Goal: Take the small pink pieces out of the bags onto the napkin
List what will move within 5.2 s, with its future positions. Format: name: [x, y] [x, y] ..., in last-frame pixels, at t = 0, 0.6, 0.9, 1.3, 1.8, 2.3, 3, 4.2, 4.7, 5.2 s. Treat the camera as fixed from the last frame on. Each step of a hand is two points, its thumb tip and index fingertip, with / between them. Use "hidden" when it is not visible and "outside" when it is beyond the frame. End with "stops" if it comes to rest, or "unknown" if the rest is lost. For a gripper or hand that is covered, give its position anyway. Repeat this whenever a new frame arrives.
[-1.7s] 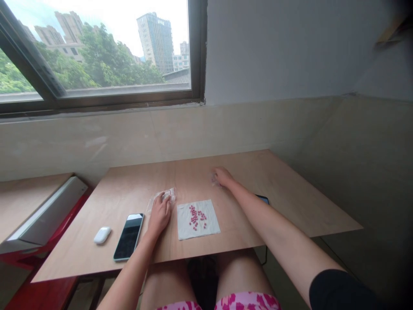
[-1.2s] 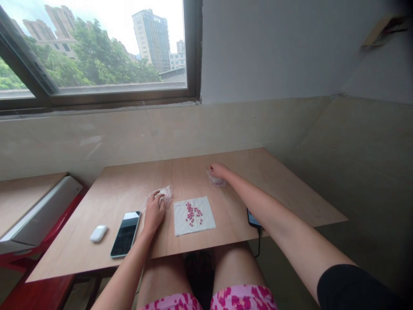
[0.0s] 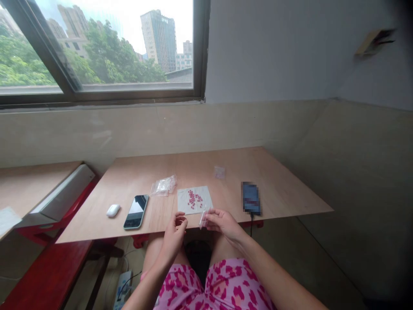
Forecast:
small clear plastic bag: [203, 219] [202, 236] [200, 236] [200, 236] [200, 237] [200, 232] [194, 232] [198, 229] [178, 215] [176, 204]
left hand: [187, 219]/[185, 215] [203, 231]/[202, 239] [201, 230]/[201, 234] [201, 230]/[200, 236] [198, 233]/[198, 238] [194, 235]/[194, 242] [204, 237]/[200, 222] [203, 233]/[207, 225] [184, 215]/[182, 207] [181, 207]/[180, 199]
right hand: [205, 216]/[204, 217] [199, 238]/[202, 240] [200, 233]/[201, 240] [200, 234]/[199, 239] [201, 234]/[201, 237] [207, 231]/[207, 232] [205, 228]/[198, 230] [207, 231]/[202, 237] unknown

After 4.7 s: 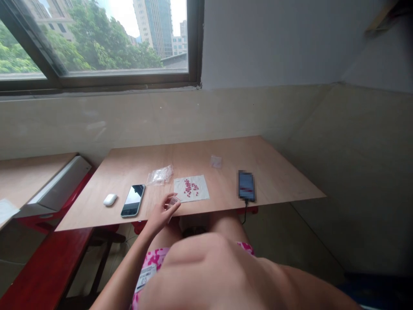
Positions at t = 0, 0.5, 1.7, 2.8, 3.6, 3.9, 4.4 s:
small clear plastic bag: [172, 202] [170, 193] [184, 181] [179, 169] hidden hidden hidden
left hand: [179, 203]/[177, 196] [176, 196]/[175, 188] [184, 190]/[187, 182] [183, 170]/[182, 169] [171, 179]/[170, 170] [172, 179]/[169, 169] [170, 177]/[169, 173]

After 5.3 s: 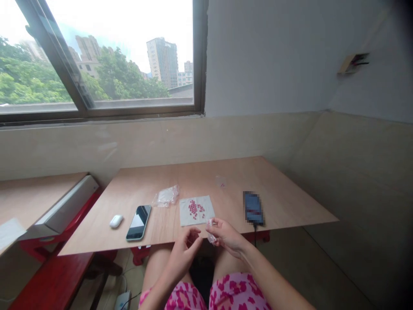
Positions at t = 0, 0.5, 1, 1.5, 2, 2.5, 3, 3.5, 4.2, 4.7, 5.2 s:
small clear plastic bag: [211, 231] [210, 241] [201, 237] [201, 243] [201, 243] [206, 248] [198, 242] [196, 235] [196, 240] [179, 211] [185, 207]
left hand: [201, 237]/[201, 235] [213, 249]/[209, 239] [207, 243]/[206, 235] [203, 241]/[204, 244] [200, 250]/[198, 256] [202, 247]/[201, 230] [207, 248]/[204, 232] [203, 236]/[205, 234] [199, 233]/[201, 237] [185, 213]/[184, 208] [188, 211]/[187, 204]
right hand: [205, 227]/[208, 227] [199, 241]/[206, 252] [201, 236]/[201, 243] [200, 237]/[202, 245] [204, 250]/[205, 253] [207, 245]/[208, 250] [202, 240]/[211, 236] [203, 241]/[199, 242] [204, 237]/[202, 240] [211, 208]/[207, 203] [201, 207]/[196, 198]

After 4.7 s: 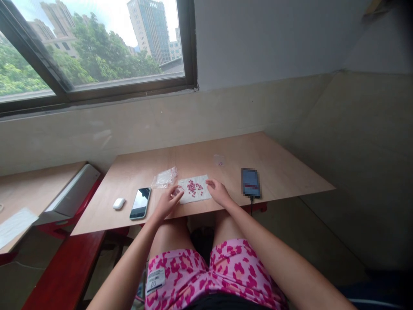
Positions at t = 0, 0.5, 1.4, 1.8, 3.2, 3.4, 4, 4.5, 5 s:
small clear plastic bag: [177, 191] [184, 186] [180, 173] [172, 173] hidden hidden hidden hidden hidden
small clear plastic bag: [219, 159] [219, 159] [219, 159] [219, 159] [218, 161] [217, 163] [210, 196] [198, 225] [200, 222]
left hand: [183, 192]/[182, 188] [186, 190]/[185, 184] [186, 175]/[184, 174] [169, 166]/[175, 170] [179, 180]/[171, 171] [178, 180]/[172, 174] [193, 195]/[194, 198] [199, 217]/[198, 227] [200, 225]/[198, 232]
right hand: [209, 186]/[205, 182] [199, 186]/[195, 178] [199, 184]/[195, 177] [199, 185]/[194, 178] [218, 157]/[217, 158] [216, 158]/[216, 160] [205, 194]/[209, 197] [197, 222]/[199, 225] [199, 224]/[203, 225]

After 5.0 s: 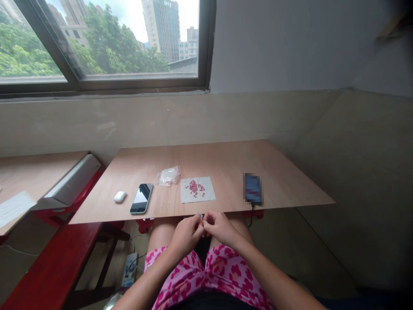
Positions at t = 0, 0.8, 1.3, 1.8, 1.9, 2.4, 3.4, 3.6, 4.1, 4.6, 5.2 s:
small clear plastic bag: [203, 223] [203, 222] [201, 218] [200, 225] [199, 224] [200, 219] [184, 185] [186, 185] [190, 180] [182, 173] [177, 172]
left hand: [202, 226]/[200, 233] [211, 230]/[208, 212] [209, 221]/[212, 215] [204, 215]/[209, 220] [204, 216]/[207, 219] [206, 223]/[207, 216] [188, 192]/[186, 185] [188, 193]/[188, 185] [194, 194]/[193, 186] [183, 170]/[186, 173] [176, 172]/[175, 166]
right hand: [202, 225]/[206, 226] [205, 217]/[207, 216] [208, 220]/[206, 223] [209, 219]/[207, 222] [209, 220]/[204, 223] [210, 227]/[197, 213] [207, 183]/[201, 175] [205, 184]/[199, 175] stops

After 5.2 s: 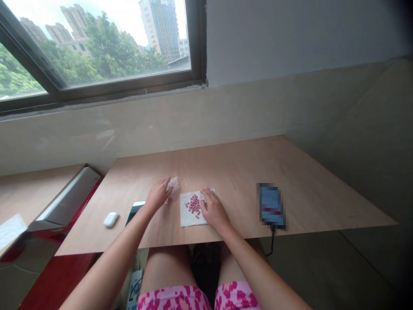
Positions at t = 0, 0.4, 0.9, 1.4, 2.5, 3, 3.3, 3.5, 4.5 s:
left hand: [172, 186]/[172, 178] [175, 189]/[177, 182] [180, 193]/[178, 187] [176, 211]/[176, 201] outside/[224, 278] outside/[221, 276] [207, 285]/[225, 278] [203, 278]/[222, 266] [207, 285]/[204, 288]
right hand: [204, 201]/[199, 191] [203, 201]/[198, 192] [203, 200]/[198, 193] [213, 201]/[211, 195] outside/[186, 264] outside/[180, 282] [204, 288]/[185, 278] [205, 276]/[184, 274] [198, 294]/[172, 288]

